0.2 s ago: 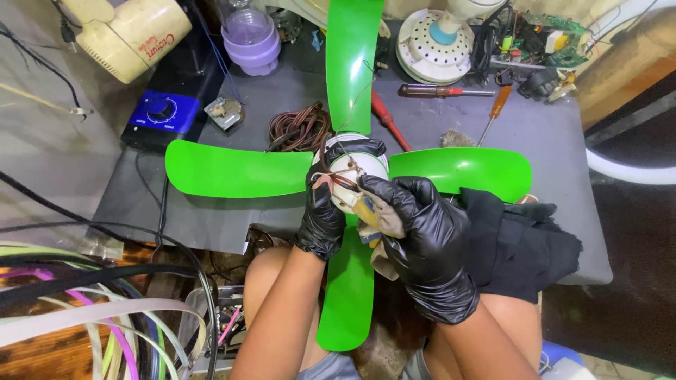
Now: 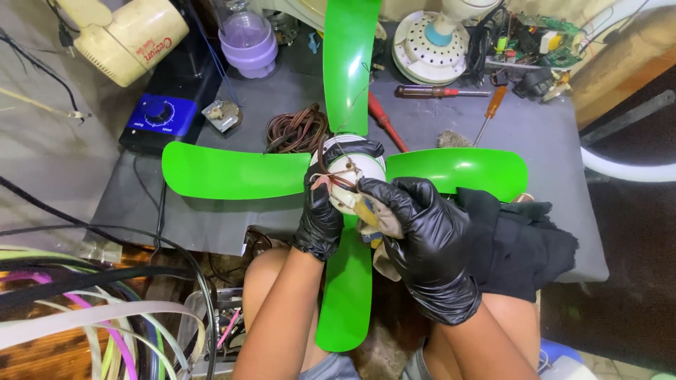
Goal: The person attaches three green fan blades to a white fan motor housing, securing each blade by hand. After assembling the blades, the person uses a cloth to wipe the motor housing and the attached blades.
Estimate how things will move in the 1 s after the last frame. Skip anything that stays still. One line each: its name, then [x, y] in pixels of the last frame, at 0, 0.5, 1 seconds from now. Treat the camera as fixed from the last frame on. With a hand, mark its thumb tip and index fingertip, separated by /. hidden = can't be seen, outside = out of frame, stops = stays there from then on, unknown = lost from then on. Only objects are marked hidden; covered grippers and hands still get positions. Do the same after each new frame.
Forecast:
left hand: [331, 175]/[335, 160] [320, 167]/[322, 150] [329, 163]/[332, 149]

